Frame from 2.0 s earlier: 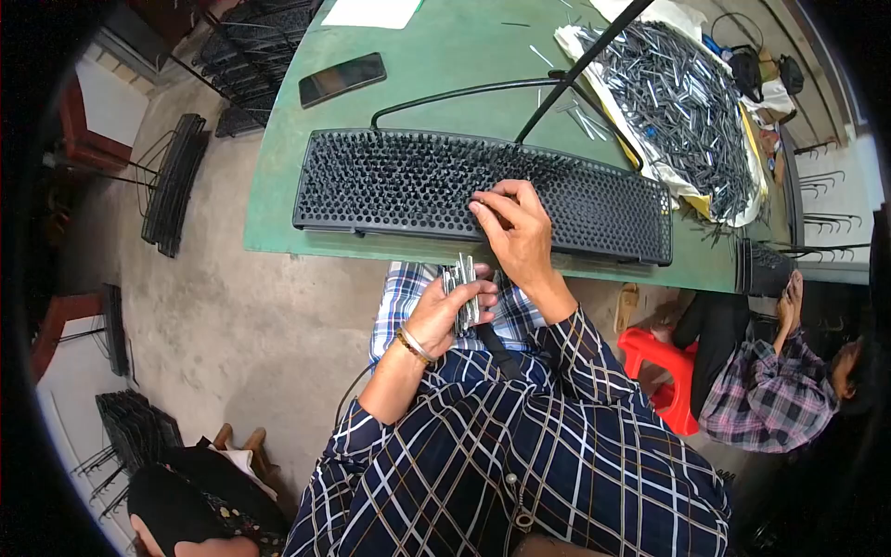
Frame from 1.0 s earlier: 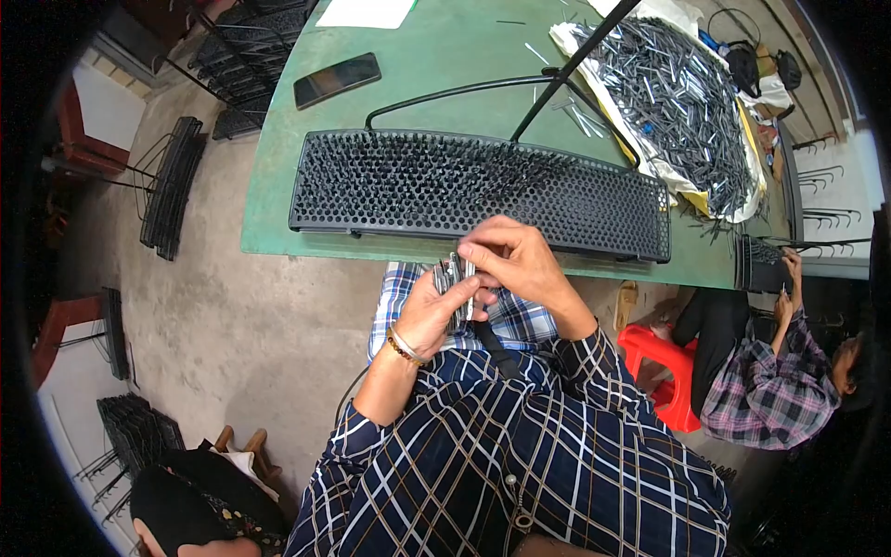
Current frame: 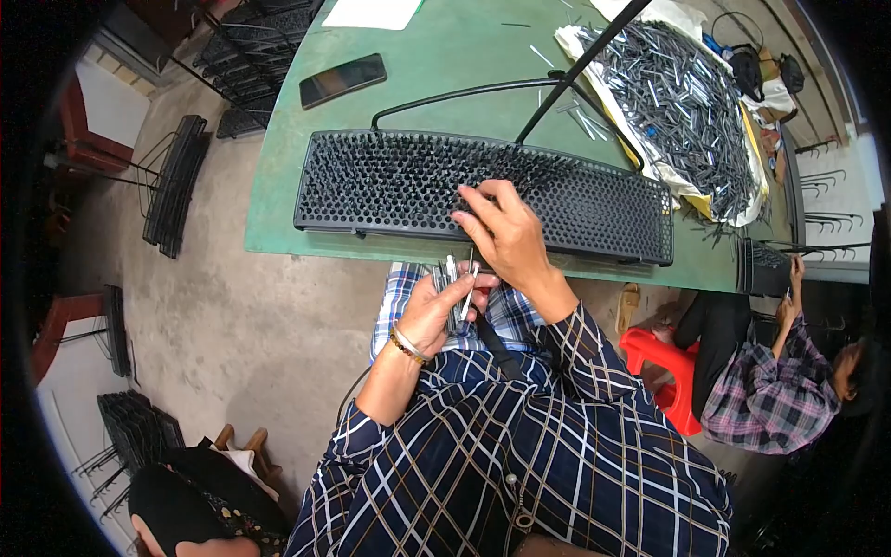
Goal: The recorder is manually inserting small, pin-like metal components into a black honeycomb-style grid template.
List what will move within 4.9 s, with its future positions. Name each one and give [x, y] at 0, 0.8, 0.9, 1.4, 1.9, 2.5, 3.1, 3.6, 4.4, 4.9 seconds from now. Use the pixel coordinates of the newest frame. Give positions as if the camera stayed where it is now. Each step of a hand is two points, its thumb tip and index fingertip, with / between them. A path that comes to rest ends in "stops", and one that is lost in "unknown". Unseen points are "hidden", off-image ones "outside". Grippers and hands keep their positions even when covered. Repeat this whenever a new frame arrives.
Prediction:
right hand: [465, 218]/[467, 196] [487, 191]/[487, 186] [483, 195]/[484, 188] [470, 212]/[470, 193] [466, 248]/[464, 241] [463, 216]/[461, 215] [446, 201]/[445, 188] [439, 219]/[440, 204] [446, 233]/[447, 221] [449, 261]/[445, 253]

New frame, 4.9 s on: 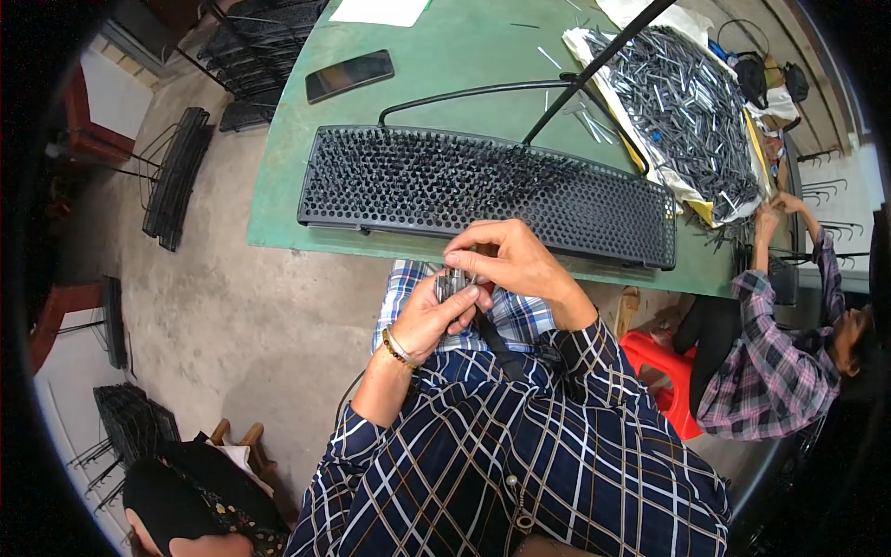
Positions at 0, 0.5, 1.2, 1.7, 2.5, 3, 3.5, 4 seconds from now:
bundle of metal pins: [452, 287] [458, 288] [451, 289] [455, 290] [486, 281] stops
left hand: [476, 289]/[485, 282] [475, 282]/[486, 273] [469, 280]/[480, 271] [478, 284]/[489, 277] [511, 272]/[519, 266] [507, 277]/[515, 271] stops
right hand: [455, 258]/[451, 250] [466, 195]/[465, 185] [455, 216]/[458, 202] [474, 258]/[471, 252] [527, 185]/[526, 177] [516, 194]/[520, 185] [511, 197]/[516, 188] [504, 208]/[509, 196]

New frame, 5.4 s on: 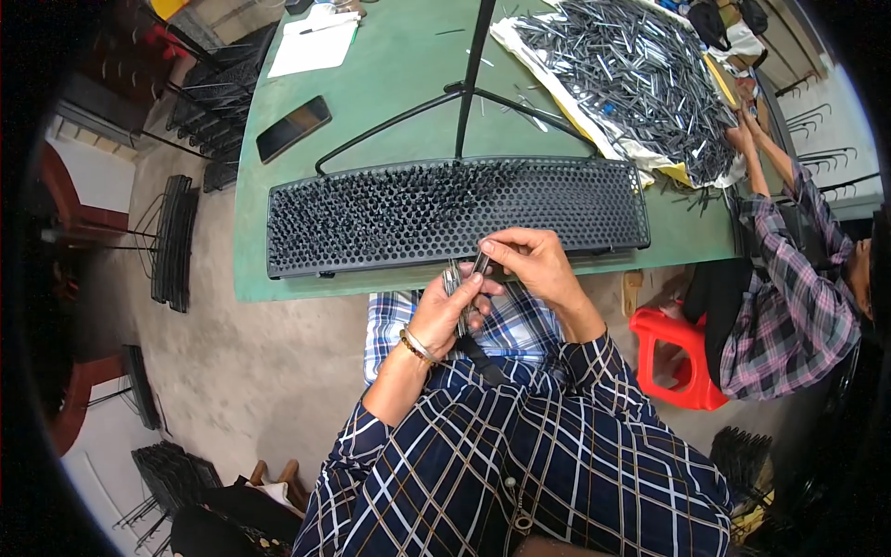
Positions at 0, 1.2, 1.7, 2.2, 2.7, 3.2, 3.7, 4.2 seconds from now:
bundle of metal pins: [455, 291] [450, 291] [449, 294] [456, 290] [452, 286] [443, 286] stops
left hand: [478, 274]/[488, 273] [461, 276]/[471, 273] [455, 279]/[467, 280] [466, 285]/[475, 281] [466, 280]/[476, 275] [460, 278]/[469, 275] [455, 277]/[461, 269] [459, 282]/[461, 270]
right hand: [488, 246]/[484, 245] [488, 195]/[486, 186] [479, 306]/[468, 292] [483, 273]/[482, 261] [473, 269]/[471, 267] [478, 200]/[477, 192] [473, 204]/[474, 195] [470, 212]/[471, 202]

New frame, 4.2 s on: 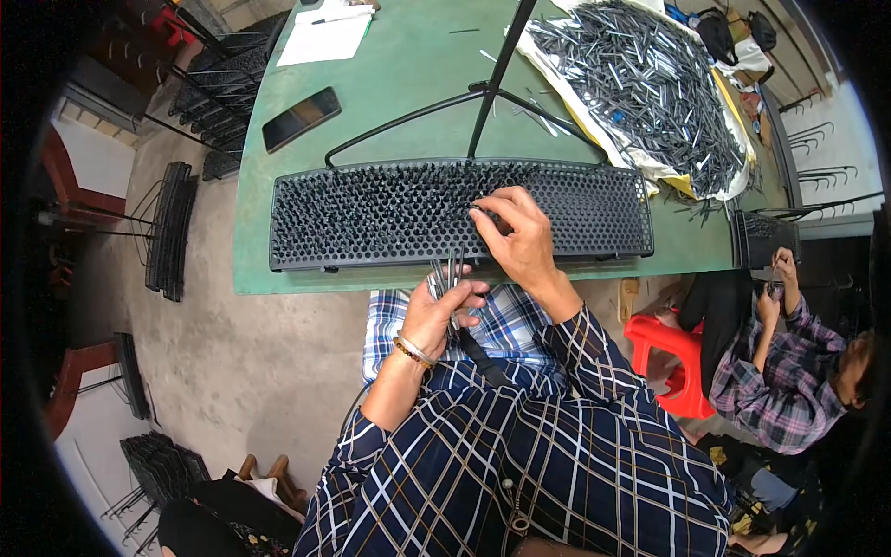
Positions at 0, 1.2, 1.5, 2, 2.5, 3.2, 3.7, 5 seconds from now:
bundle of metal pins: [445, 287] [448, 285] [447, 289] [445, 286] [447, 293] [449, 296] [448, 301] [451, 306]
left hand: [466, 282]/[468, 270] [463, 276]/[478, 272] [459, 275]/[471, 274] [458, 275]/[472, 275] [464, 276]/[477, 274] [465, 284]/[478, 278] [462, 287]/[478, 282] [471, 286]/[486, 285]
right hand: [482, 212]/[483, 202] [483, 240]/[480, 233] [479, 209]/[482, 193] [471, 234]/[473, 219] [493, 210]/[490, 204] [493, 211]/[490, 203] [464, 219]/[461, 209] [473, 237]/[468, 234]

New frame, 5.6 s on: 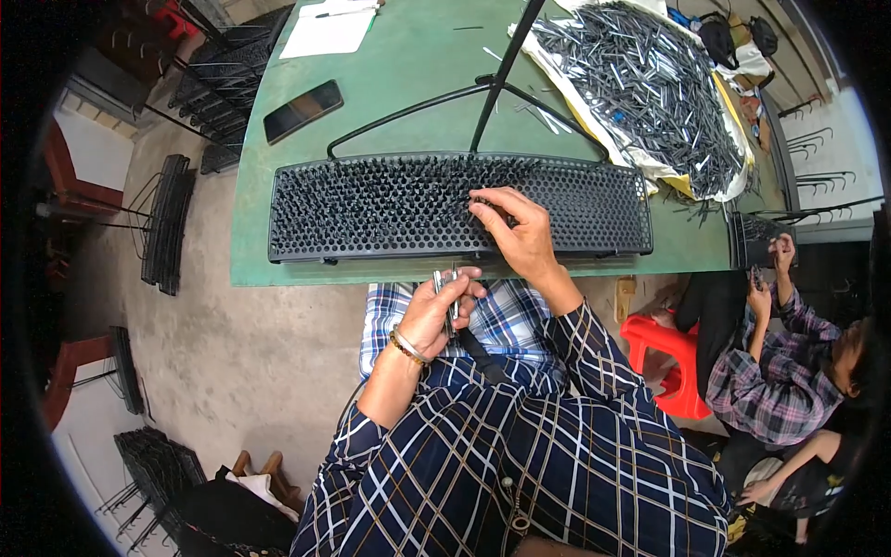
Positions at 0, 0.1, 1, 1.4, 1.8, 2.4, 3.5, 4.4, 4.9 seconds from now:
left hand: [464, 278]/[478, 274] [465, 278]/[479, 274] [471, 285]/[484, 283] [477, 289]/[489, 290] [458, 280]/[473, 278] [461, 287]/[473, 276] [458, 289]/[472, 280] [459, 284]/[475, 278] [461, 297]/[476, 283]
right hand: [480, 210]/[477, 196] [482, 211]/[479, 195] [483, 227]/[480, 214] [470, 263]/[463, 265] [476, 220]/[469, 212] [446, 234]/[444, 218] [454, 221]/[455, 211] [459, 252]/[460, 249] [476, 211]/[477, 203]

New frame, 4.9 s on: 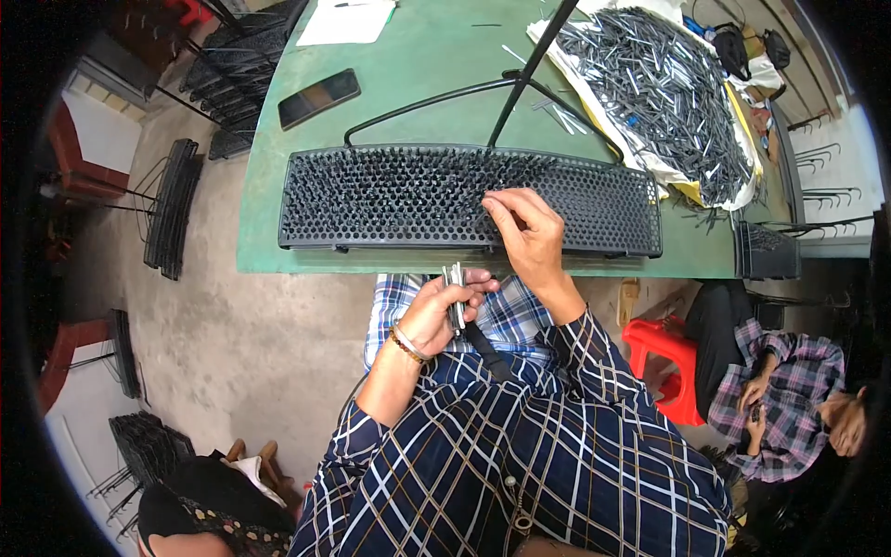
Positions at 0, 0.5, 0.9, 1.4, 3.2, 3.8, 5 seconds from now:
bundle of metal pins: [454, 294] [456, 294] [453, 295] [437, 286] [427, 290] [434, 290] [438, 290]
left hand: [471, 290]/[486, 277] [468, 284]/[483, 280] [467, 281]/[483, 282] [452, 271]/[471, 272] [439, 274]/[456, 273] [445, 274]/[464, 275] [451, 279]/[465, 275]
right hand: [492, 205]/[492, 197] [477, 219]/[480, 209] [459, 257]/[456, 250] [461, 236]/[458, 239] [441, 217]/[439, 207] [431, 222]/[432, 211] [437, 223]/[444, 214]

